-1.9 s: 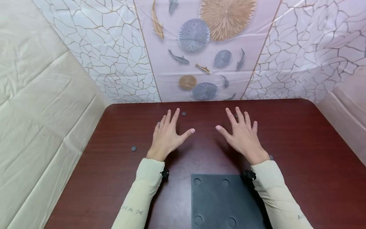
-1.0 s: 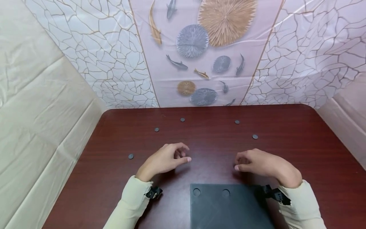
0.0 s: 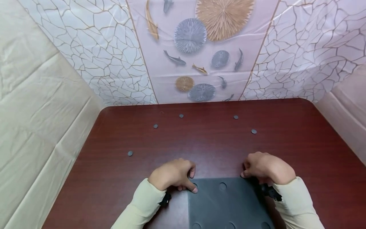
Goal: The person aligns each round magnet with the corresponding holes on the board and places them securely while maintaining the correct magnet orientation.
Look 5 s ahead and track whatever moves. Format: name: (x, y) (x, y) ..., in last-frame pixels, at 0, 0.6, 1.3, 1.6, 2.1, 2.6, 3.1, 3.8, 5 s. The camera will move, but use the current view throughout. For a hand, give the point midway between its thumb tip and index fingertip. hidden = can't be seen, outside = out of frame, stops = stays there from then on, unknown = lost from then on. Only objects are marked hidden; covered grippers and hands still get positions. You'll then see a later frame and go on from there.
black rectangular board with six round holes: (226, 205) (210, 193) (204, 185) (204, 185) (201, 167) (201, 158) (199, 149) stops
left hand: (196, 185) (183, 175) (179, 167) (179, 165) (176, 153) (177, 151) (178, 143) stops
right hand: (248, 175) (235, 170) (233, 164) (233, 165) (230, 151) (230, 144) (228, 139) (227, 138) (225, 136)

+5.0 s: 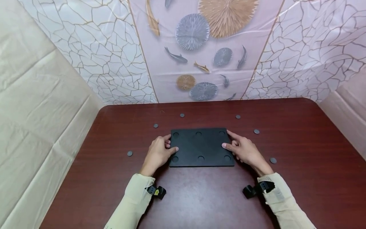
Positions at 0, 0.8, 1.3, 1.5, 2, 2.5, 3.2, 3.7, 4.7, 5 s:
right hand: (227, 136) (228, 135) (228, 135) (228, 134) (227, 134) (228, 135) (244, 137) (265, 147) (276, 158) (275, 158)

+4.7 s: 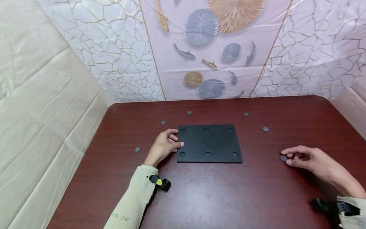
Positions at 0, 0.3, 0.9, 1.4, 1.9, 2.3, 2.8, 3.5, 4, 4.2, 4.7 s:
small round gray magnet: (284, 158) (284, 158) (283, 158) (284, 155) (283, 152) (279, 151) (274, 147) (263, 141) (254, 137) (252, 137) (248, 137)
right hand: (287, 157) (286, 156) (286, 157) (286, 155) (284, 151) (280, 150) (276, 147) (264, 141) (255, 139) (253, 138) (249, 139)

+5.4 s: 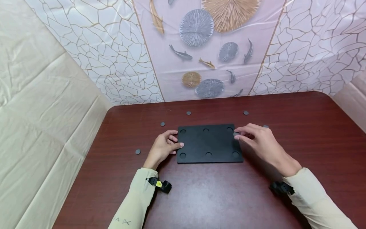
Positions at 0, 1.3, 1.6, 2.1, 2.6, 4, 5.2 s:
small round gray magnet: (236, 134) (224, 130) (222, 129) (215, 128) (208, 129) (192, 126) (184, 131)
right hand: (238, 135) (225, 131) (224, 130) (216, 129) (210, 129) (194, 127) (186, 130)

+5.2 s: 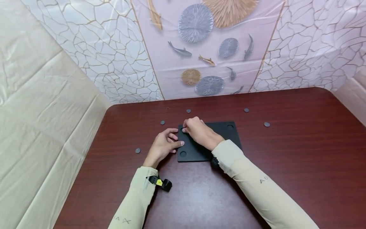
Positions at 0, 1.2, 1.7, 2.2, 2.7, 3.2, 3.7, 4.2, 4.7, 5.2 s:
right hand: (186, 128) (186, 129) (185, 129) (186, 129) (186, 130) (185, 132) (192, 133) (200, 133) (207, 129) (213, 127)

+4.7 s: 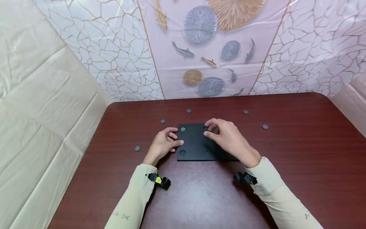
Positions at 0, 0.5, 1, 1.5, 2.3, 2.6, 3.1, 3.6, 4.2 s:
right hand: (208, 129) (213, 127) (215, 126) (222, 122) (229, 118) (231, 117) (240, 111) (247, 110) (255, 107)

